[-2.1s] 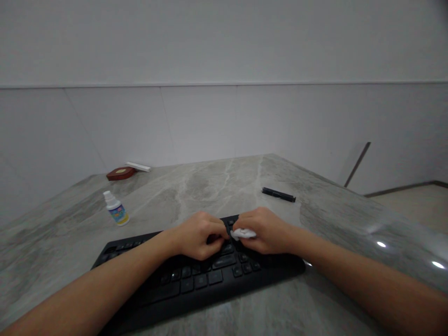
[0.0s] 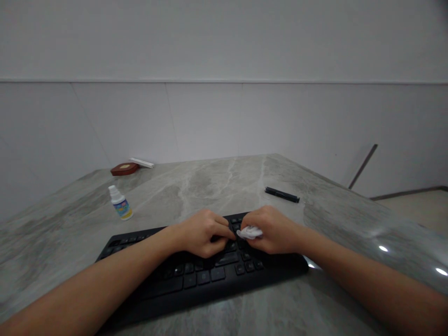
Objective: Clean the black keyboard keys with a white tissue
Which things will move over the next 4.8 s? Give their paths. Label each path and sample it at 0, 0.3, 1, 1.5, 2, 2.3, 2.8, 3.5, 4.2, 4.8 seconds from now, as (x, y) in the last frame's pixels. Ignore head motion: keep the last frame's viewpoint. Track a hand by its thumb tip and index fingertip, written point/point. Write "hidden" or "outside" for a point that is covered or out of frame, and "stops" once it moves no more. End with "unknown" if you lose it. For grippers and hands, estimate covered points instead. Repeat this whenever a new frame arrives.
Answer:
white tissue: (250, 232) (251, 235) (253, 246) (252, 244) (248, 233) (245, 227) (251, 241) (242, 229) (244, 230) (241, 233)
left hand: (225, 239)/(237, 246) (225, 239)/(238, 246) (225, 239)/(237, 245) (225, 239)/(237, 245) (226, 239)/(238, 245) (225, 239)/(235, 246) (225, 239)/(237, 245) (225, 240)/(236, 246) (224, 240)/(236, 246) (221, 233)/(226, 241)
right hand: (251, 238)/(246, 238) (252, 240)/(246, 241) (254, 247)/(247, 251) (253, 249)/(248, 250) (250, 240)/(244, 240) (245, 230)/(241, 229) (254, 248)/(249, 250) (242, 233)/(237, 231) (245, 234)/(239, 234) (245, 235)/(234, 235)

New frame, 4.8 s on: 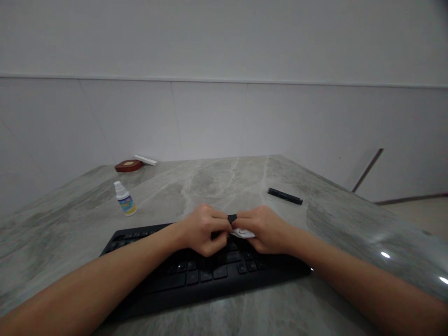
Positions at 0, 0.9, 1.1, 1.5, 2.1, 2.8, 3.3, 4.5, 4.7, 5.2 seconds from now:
white tissue: (243, 233) (247, 245) (258, 243) (254, 247) (248, 246) (255, 228) (248, 230) (253, 223) (253, 223) (251, 232)
left hand: (224, 232)/(228, 240) (224, 228)/(226, 236) (226, 234)/(234, 240) (227, 244)/(239, 247) (228, 242)/(236, 247) (228, 242)/(239, 247) (229, 243)/(238, 249) (230, 243)/(238, 249) (230, 242)/(239, 249) (231, 242)/(235, 250)
right hand: (247, 235)/(237, 235) (257, 247)/(239, 252) (264, 246)/(254, 252) (256, 249)/(250, 252) (250, 250)/(245, 251) (253, 232)/(245, 229) (247, 233)/(240, 231) (245, 227)/(243, 228) (245, 227)/(242, 228) (246, 239)/(242, 239)

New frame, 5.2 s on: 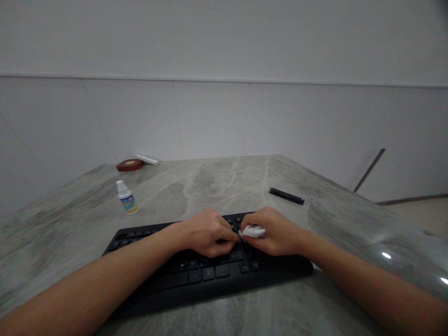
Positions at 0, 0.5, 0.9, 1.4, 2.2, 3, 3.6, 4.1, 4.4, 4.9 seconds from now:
white tissue: (253, 231) (254, 235) (252, 231) (254, 220) (253, 237) (250, 241) (253, 230) stops
left hand: (233, 241)/(238, 249) (232, 241)/(234, 250) (232, 241)/(236, 249) (232, 240)/(240, 247) (231, 233)/(235, 239) (232, 234)/(231, 241) (233, 242)/(241, 246) stops
right hand: (248, 238)/(244, 238) (247, 243)/(245, 243) (245, 238)/(243, 238) (246, 225)/(244, 225) (247, 243)/(244, 245) (248, 244)/(246, 248) (248, 235)/(244, 234) (254, 232)/(250, 233) (255, 231)/(252, 233) (250, 236)/(249, 236)

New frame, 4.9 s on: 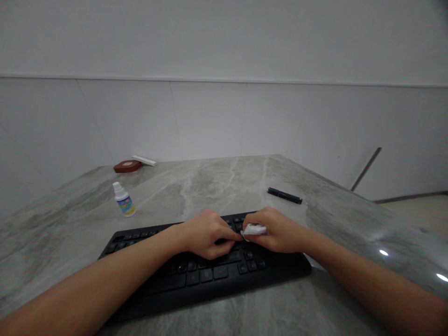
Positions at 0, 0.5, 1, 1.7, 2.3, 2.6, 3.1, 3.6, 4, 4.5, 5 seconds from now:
white tissue: (254, 230) (251, 227) (249, 227) (251, 242) (260, 219) (256, 222) (256, 222) (252, 225) (253, 229) (253, 219) (255, 227)
left hand: (230, 243)/(242, 244) (231, 242)/(241, 247) (229, 234)/(226, 243) (235, 233)/(237, 236) (238, 245)/(248, 238) (240, 247)/(248, 238) (239, 242)/(244, 242) stops
right hand: (249, 236)/(247, 237) (249, 233)/(248, 235) (248, 232)/(242, 231) (247, 249)/(248, 252) (252, 224)/(252, 225) (250, 227)/(248, 225) (253, 225)/(252, 228) (254, 229)/(248, 230) (253, 234)/(248, 236) (250, 221)/(249, 222) (251, 231)/(250, 232)

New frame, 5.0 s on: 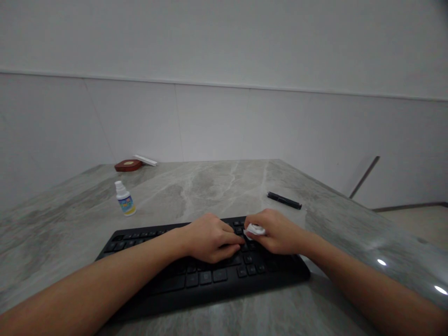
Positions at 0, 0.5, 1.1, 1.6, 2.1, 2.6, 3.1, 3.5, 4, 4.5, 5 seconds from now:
white tissue: (255, 231) (252, 233) (251, 236) (256, 237) (257, 236) (252, 227) (251, 233) (253, 235) (251, 237) (250, 239) (255, 235)
left hand: (236, 247)/(243, 247) (236, 247)/(244, 246) (236, 247)/(243, 248) (236, 247)/(243, 247) (235, 247)/(243, 247) (235, 247)/(242, 247) (235, 247)/(242, 249) (235, 246)/(241, 248) (234, 247)/(236, 253) (235, 247)/(233, 256) (235, 247)/(239, 253)
right hand: (251, 234)/(250, 236) (253, 239)/(246, 239) (254, 241)/(247, 241) (259, 244)/(250, 242) (260, 243)/(252, 242) (252, 232)/(243, 228) (254, 236)/(241, 236) (260, 235)/(243, 238) (248, 240)/(245, 246) (251, 242)/(245, 247) (263, 242)/(248, 245)

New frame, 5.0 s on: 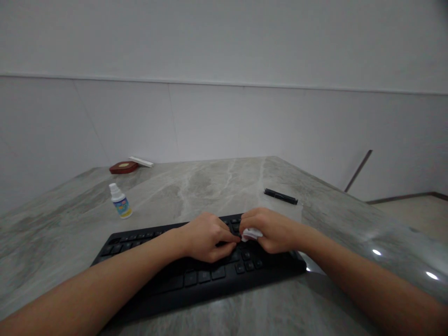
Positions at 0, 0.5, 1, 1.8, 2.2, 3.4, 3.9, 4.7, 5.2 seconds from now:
right hand: (261, 240)/(246, 244) (257, 238)/(250, 242) (254, 229)/(248, 230) (255, 236)/(250, 239) (252, 235)/(238, 227) (248, 238)/(247, 240) (247, 240)/(242, 241) (250, 240)/(246, 242) (249, 239)/(249, 242)

